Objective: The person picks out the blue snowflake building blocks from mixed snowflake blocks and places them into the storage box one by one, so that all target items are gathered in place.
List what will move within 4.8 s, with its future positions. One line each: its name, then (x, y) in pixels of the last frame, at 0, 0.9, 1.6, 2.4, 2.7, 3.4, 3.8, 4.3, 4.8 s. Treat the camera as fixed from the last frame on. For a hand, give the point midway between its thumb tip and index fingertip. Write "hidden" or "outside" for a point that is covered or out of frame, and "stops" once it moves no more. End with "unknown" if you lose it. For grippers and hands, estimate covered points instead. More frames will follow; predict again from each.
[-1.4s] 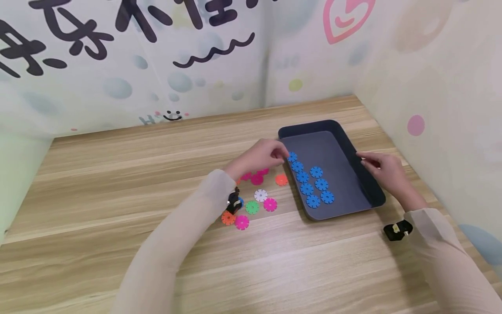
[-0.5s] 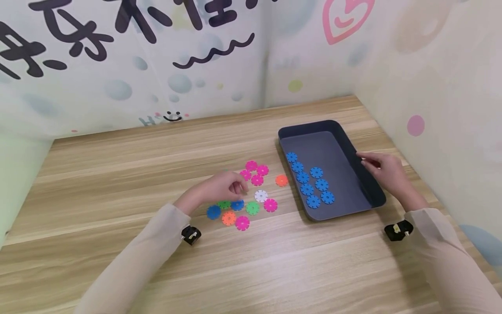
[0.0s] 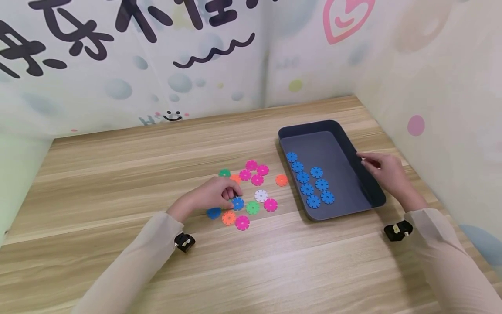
blue snowflake block: (238, 203) (238, 204) (239, 204) (240, 203) (245, 198) (287, 166) (306, 156) (313, 154) (314, 160)
left hand: (237, 201) (237, 203) (237, 203) (240, 200) (245, 194) (286, 161) (304, 150) (312, 149) (313, 154)

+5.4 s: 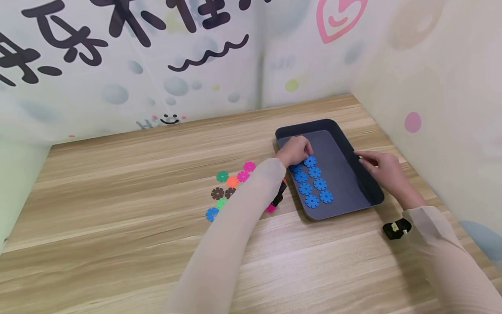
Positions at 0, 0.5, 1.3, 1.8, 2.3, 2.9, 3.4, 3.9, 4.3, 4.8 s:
left hand: (308, 154) (309, 153) (279, 148) (244, 164) (218, 190) (209, 212) stops

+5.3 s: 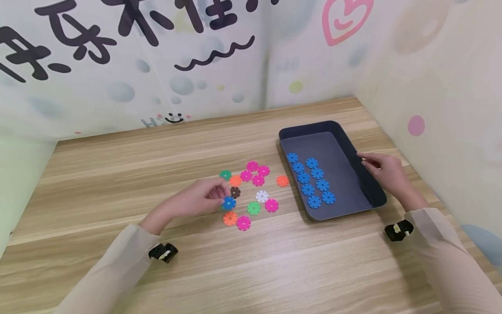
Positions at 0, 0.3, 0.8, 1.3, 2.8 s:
blue snowflake block: (229, 203) (255, 185) (292, 156) (305, 149) (307, 154)
left hand: (226, 200) (253, 181) (291, 152) (303, 144) (301, 138)

